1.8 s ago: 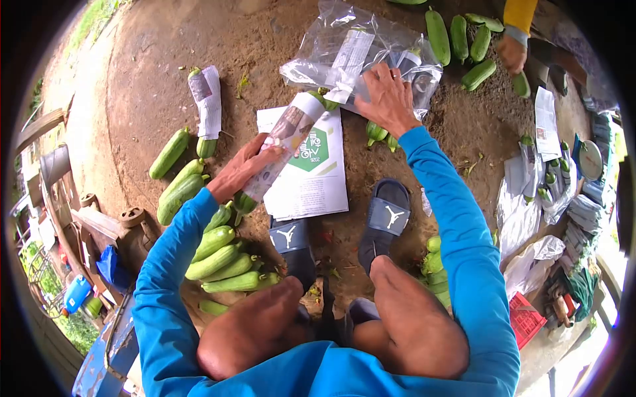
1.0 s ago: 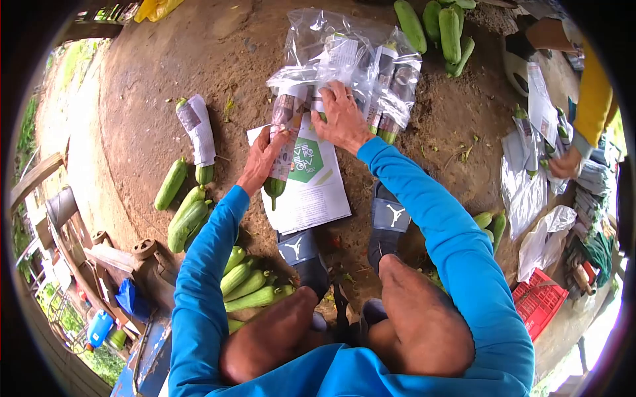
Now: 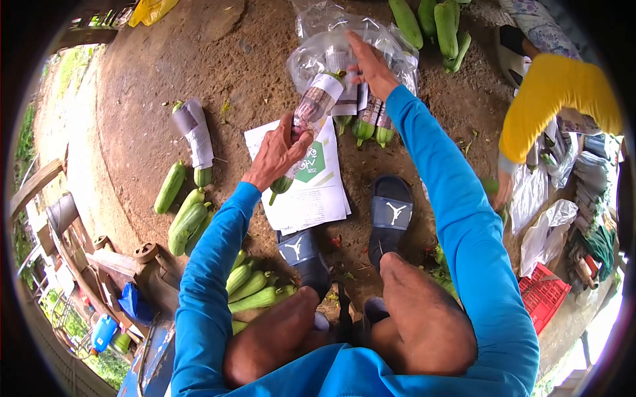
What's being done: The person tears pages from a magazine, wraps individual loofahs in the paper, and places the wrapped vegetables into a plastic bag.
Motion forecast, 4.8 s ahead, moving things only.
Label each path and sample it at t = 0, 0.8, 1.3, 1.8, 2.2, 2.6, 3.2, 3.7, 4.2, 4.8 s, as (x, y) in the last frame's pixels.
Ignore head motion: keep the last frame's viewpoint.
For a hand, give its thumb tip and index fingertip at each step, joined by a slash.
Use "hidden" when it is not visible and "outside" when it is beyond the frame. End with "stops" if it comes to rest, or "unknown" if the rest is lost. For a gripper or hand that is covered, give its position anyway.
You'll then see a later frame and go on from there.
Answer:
paper-wrapped loofah: (307, 127) (286, 113) (298, 116) (326, 80) (326, 81) (330, 82) (337, 80) (330, 76) stops
clear plastic bag: (352, 55) (348, 54) (347, 56) (354, 57) (350, 53) (363, 58) (327, 64) (327, 82) stops
left hand: (311, 132)/(297, 124) (287, 110)/(283, 109) (300, 116)/(292, 114) (329, 76)/(318, 75) (321, 93)/(311, 78) (319, 53)/(308, 45) (270, 82)/(258, 86) (158, 248)/(158, 242) (204, 297)/(191, 285) (230, 298)/(212, 279)
right hand: (345, 37)/(343, 44) (324, 85)/(332, 64) (336, 78)/(352, 59) (341, 76)/(365, 64) (309, 91)/(309, 66) (309, 113)/(309, 76) (308, 97)/(315, 77) (298, 115)/(303, 89) (302, 122)/(301, 99) (299, 148)/(292, 126)

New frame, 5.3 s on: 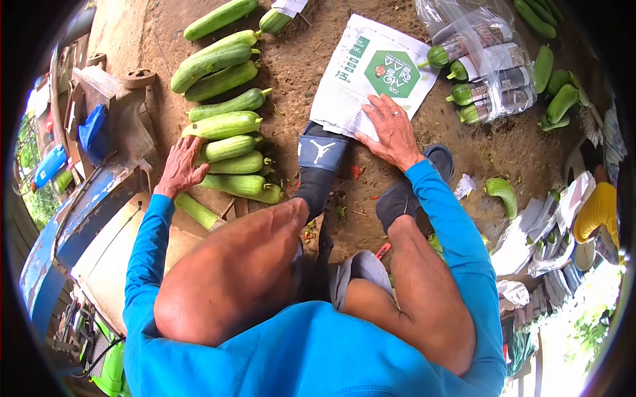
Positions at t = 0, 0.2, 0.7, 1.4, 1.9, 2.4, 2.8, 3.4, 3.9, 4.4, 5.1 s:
long green loofah: (225, 149) (223, 149) (216, 150) (216, 150) (216, 150) (214, 150) (175, 124) (344, 87) (374, 101) (378, 110) (369, 111)
left hand: (204, 163)/(201, 138) (220, 148)/(220, 130) (328, 116)/(314, 116) (252, 128)/(241, 105) (247, 131)/(240, 108) (212, 168)/(202, 138) (183, 129)/(188, 121) (317, 77)/(335, 81) (350, 117)/(344, 101) (347, 120)/(361, 97) (341, 119)/(366, 97)
right hand: (360, 134)/(369, 104) (359, 135)/(366, 105) (363, 134)/(367, 106) (366, 131)/(370, 125) (356, 133)/(358, 108) (358, 131)/(355, 116) (368, 115)/(369, 112) (366, 134)/(365, 127) (370, 142)/(374, 139) (368, 144)/(375, 142) (373, 134)/(376, 127)

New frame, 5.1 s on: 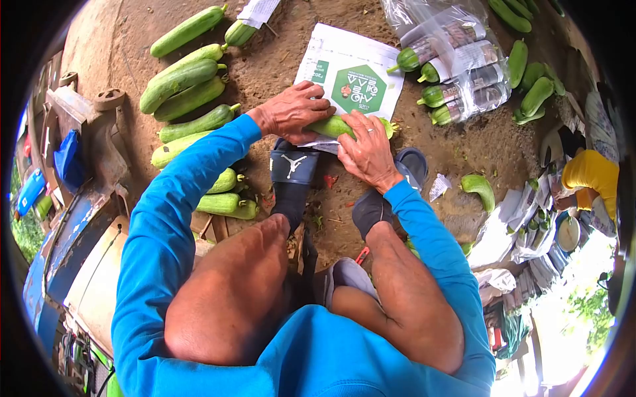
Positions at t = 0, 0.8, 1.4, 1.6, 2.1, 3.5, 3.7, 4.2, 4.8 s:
clear plastic bag: (450, 54) (450, 54) (450, 54) (450, 54) (450, 54) (450, 54) (450, 54) (463, 43) (460, 42)
long green loofah: (338, 125) (342, 90) (338, 88) (346, 117) (340, 123) (354, 85) (358, 67) (401, 34) (411, 15)
magazine page with green hexagon: (346, 87) (349, 83) (338, 87) (350, 131) (340, 114) (351, 81) (356, 60) (403, 29) (418, 8)
left hand: (311, 131)/(335, 107) (336, 102)/(345, 77) (333, 124)/(348, 92) (327, 134)/(362, 97) (300, 127)/(357, 126) (354, 98)/(348, 54) (366, 71)/(363, 46) (420, 25)/(415, 39) (402, 9)/(401, 4)
right hand: (343, 145)/(347, 137) (365, 81)/(377, 71) (345, 106)/(364, 92) (350, 112)/(335, 113) (376, 116)/(359, 101) (390, 55)/(376, 75) (428, 50)/(459, 41) (453, 38)/(463, 34) (437, 38)/(441, 25)

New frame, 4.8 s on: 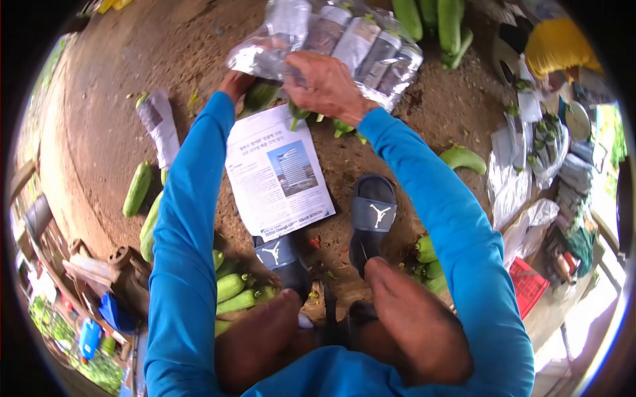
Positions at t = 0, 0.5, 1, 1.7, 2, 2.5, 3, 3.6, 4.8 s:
long green loofah: (278, 55) (295, 44) (280, 58) stops
magazine page with green hexagon: (282, 40) (295, 27) (289, 41) stops
pale green loofah: (193, 277) (193, 277) (193, 277) (193, 277) (193, 277) (193, 277) (193, 277) (195, 275) (260, 200)
magazine page with building photo: (279, 173) (279, 173) (279, 173) (279, 173) (279, 173) (279, 173) (266, 167) (270, 171) (271, 168)
left hand: (265, 58)/(264, 51) (302, 59)/(297, 48) (167, 148)/(148, 142) (138, 175)/(129, 164) (131, 258)/(121, 247) (161, 244)/(143, 231) (153, 248)/(136, 231) (201, 285)/(182, 267) (242, 200)/(246, 189)
right hand: (288, 82)/(284, 63) (290, 75)/(296, 62) (282, 85)/(288, 51) (268, 134)/(269, 94) (297, 236)/(271, 211) (297, 226)/(283, 211) (294, 221)/(294, 217) (294, 218)/(295, 212) (281, 203)/(282, 196)

